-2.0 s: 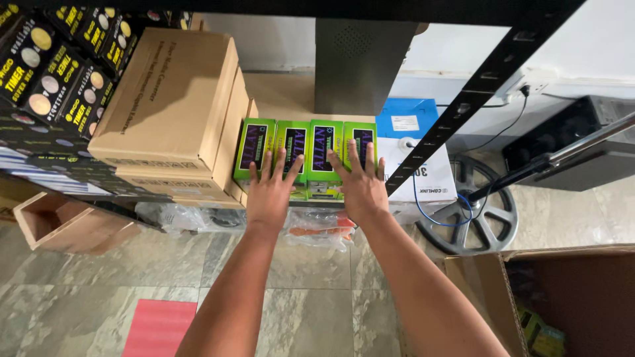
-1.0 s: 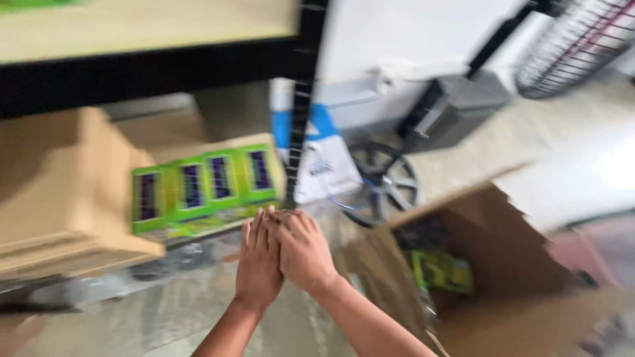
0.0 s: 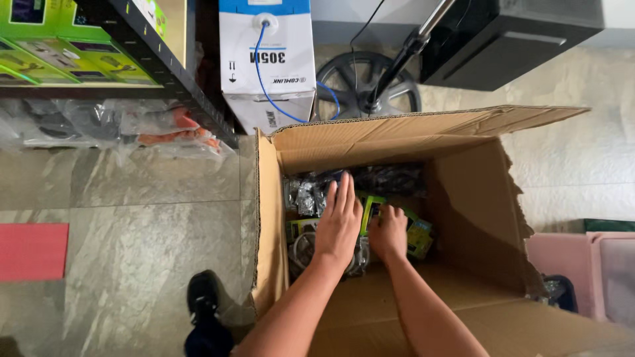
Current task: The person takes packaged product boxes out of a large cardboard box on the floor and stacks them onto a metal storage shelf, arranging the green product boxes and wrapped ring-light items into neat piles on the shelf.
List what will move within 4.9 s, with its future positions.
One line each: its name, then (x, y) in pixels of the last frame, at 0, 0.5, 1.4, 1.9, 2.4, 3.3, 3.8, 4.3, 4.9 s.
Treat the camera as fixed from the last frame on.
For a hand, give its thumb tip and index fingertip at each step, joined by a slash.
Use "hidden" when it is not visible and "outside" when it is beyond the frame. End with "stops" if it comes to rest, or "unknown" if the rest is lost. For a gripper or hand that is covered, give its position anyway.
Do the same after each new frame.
large open cardboard box: (397, 223) (398, 234) (207, 221) stops
green Allan product box: (373, 213) (373, 213) (373, 213) (373, 213) (244, 205) outside outside outside outside
left hand: (351, 217)/(351, 194) (259, 192)/(242, 144) (150, 203)/(153, 170) (223, 239)/(225, 214) (225, 242)/(229, 225) (138, 187)/(85, 132) outside outside outside
right hand: (378, 219)/(383, 208) (343, 212)/(343, 199) (257, 201)/(264, 190) (273, 230)/(281, 219) (255, 212)/(286, 199) (81, 122)/(156, 87) (58, 115)/(91, 77) (159, 176)/(174, 151) outside

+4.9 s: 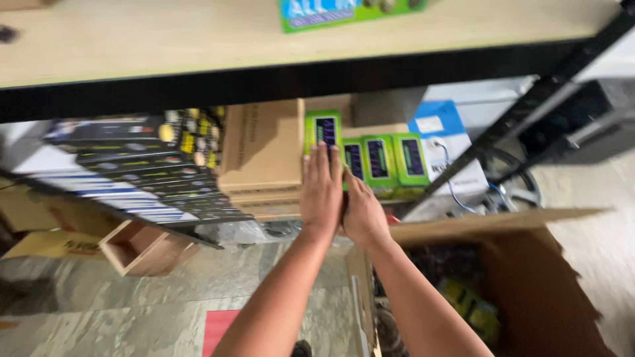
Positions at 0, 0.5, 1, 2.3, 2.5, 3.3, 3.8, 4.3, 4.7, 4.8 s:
green Allan product box: (458, 297) (458, 297) (458, 297) (458, 297) (455, 310) (459, 314) (504, 254) (395, 177) (366, 141) (357, 142)
left hand: (334, 174)/(330, 144) (446, 252)/(463, 227) (469, 312)/(486, 293) (451, 331)/(462, 315) (441, 322)/(457, 310) (439, 327)/(463, 302) (488, 294)/(515, 258) (386, 225)/(401, 150) (358, 180)/(350, 117) (341, 186)/(335, 123)
right hand: (338, 209)/(346, 165) (449, 260)/(455, 239) (507, 342)/(519, 328) (478, 346)/(487, 348) (473, 344)/(485, 340) (470, 329)/(479, 326) (508, 270)/(541, 252) (377, 235)/(387, 197) (353, 188)/(390, 144) (350, 185)/(383, 143)

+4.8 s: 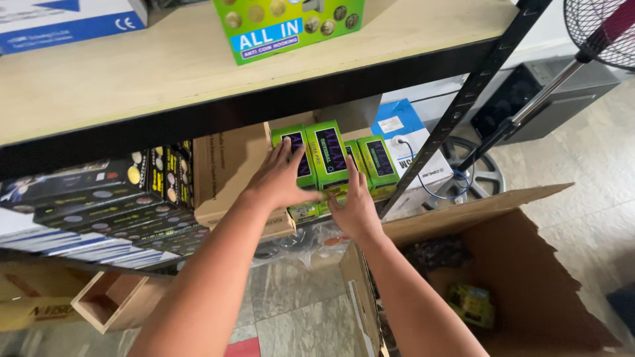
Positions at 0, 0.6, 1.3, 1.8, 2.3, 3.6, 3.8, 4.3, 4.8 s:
green Allan product box: (328, 155) (316, 147) stops
green Allan product box: (472, 305) (472, 305) (472, 305) (472, 305) (461, 309) (391, 166) (361, 133) (342, 145) (342, 145)
left hand: (321, 199)/(304, 140) (324, 186)/(318, 150) (451, 305)/(456, 286) (454, 325)/(456, 322) (464, 325)/(481, 318) (339, 172)/(338, 141) (321, 179)/(310, 144) (299, 192)/(310, 150) (383, 251)/(396, 231)
right hand: (329, 196)/(352, 152) (349, 211)/(358, 169) outside/(484, 344) (468, 340)/(480, 342) (482, 335)/(487, 329) (382, 196)/(405, 157) (349, 161)/(370, 132) (318, 177)/(334, 154) (394, 249)/(401, 231)

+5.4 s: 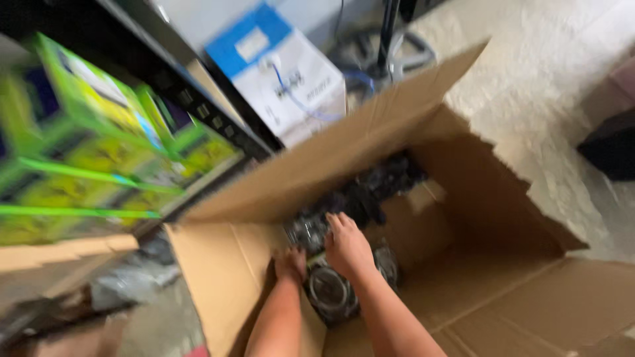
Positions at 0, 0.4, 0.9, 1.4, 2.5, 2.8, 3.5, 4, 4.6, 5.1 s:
green Allan product box: (325, 264) (325, 264) (320, 267) (327, 261) (149, 139) (45, 64) (219, 59) outside stops
green Allan product box: outside outside outside outside outside outside outside outside hidden (104, 134)
left hand: (300, 266)/(301, 253) (314, 266)/(317, 248) (333, 299)/(340, 271) (314, 265)/(315, 254) (122, 198)/(112, 153) (91, 212)/(89, 142) (137, 227)/(119, 153) (96, 174)/(104, 147) outside (144, 184)/(177, 182)
right hand: (333, 236)/(332, 216) (350, 234)/(347, 215) (362, 238)/(360, 220) (366, 249)/(367, 236) (192, 190)/(209, 75) (87, 132)/(94, 29) (214, 98)/(207, 58) unknown

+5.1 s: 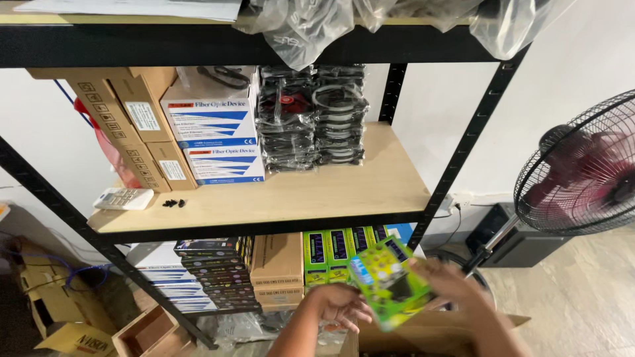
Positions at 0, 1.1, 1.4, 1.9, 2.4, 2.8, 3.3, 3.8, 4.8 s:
green Allan product box: (391, 284) (331, 249) stops
stack of wrapped white ring-light fans: (339, 124) (339, 124) (339, 124) (341, 122) (339, 125) (346, 132) (372, 133) (365, 129) (300, 185)
left hand: (364, 297)/(373, 304) (317, 233)/(321, 216) (319, 186)/(318, 163) (326, 191)/(319, 173) (330, 188)/(308, 167) (343, 184)/(336, 166) (343, 140)/(333, 135) (342, 118)/(350, 135) (284, 169)/(303, 178)
right hand: (409, 261)/(410, 262) (338, 217)/(338, 227) (342, 161)/(347, 156) (330, 165)/(366, 139) (330, 166)/(359, 148) (355, 166)/(374, 161) (410, 159)/(401, 161) (395, 120)/(379, 125) (342, 172)/(333, 176)

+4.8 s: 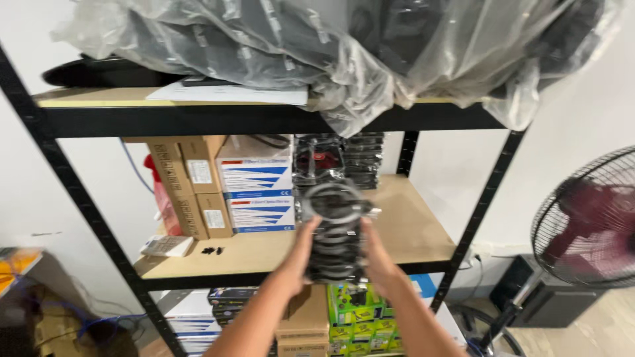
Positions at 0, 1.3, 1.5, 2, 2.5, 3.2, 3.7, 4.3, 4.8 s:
stack of wrapped white ring-light fans: (335, 233) (283, 236) (284, 235) (284, 234) (290, 232) (320, 214) (326, 203) stops
stack of wrapped red and black fans: (319, 167) (314, 187) (320, 187) (312, 187) (365, 194) (402, 190) (408, 182) stops
left hand: (315, 218)/(329, 227) (281, 263)/(258, 254) (281, 262)/(257, 254) (283, 263)/(261, 255) (289, 258)/(268, 250) (324, 241)/(302, 231) (329, 229)/(307, 217) (326, 229)/(304, 221) (327, 230)/(304, 222)
right hand: (368, 221)/(356, 225) (341, 212)/(334, 210) (345, 214)/(337, 211) (331, 225)/(339, 222) (387, 227)/(394, 227) (370, 223)/(429, 212) (381, 215)/(421, 199) (384, 215)/(436, 204) (394, 222)/(453, 202)

